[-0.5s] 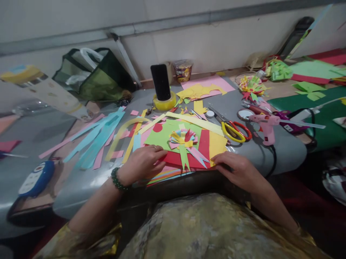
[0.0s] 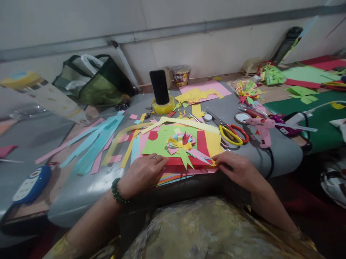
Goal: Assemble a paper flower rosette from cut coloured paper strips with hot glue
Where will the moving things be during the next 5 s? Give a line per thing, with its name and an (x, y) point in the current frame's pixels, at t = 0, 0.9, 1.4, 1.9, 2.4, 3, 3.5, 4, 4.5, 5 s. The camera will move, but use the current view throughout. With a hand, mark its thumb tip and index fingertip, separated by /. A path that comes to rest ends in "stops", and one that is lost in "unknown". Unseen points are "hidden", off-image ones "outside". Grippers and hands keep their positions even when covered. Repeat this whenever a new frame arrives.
pale yellow paper strip: (154, 125) (154, 125) (154, 125) (154, 125) (154, 125) (158, 123) (154, 117) (143, 103) (137, 112) (139, 106)
left hand: (162, 164)/(164, 165) (168, 171)/(168, 172) (169, 174)/(168, 174) (169, 177)/(168, 177) (137, 128)/(138, 131) (149, 129)/(149, 134) (140, 121)/(142, 122) (134, 117)/(136, 117) (131, 121)/(135, 126) (134, 117)/(138, 120)

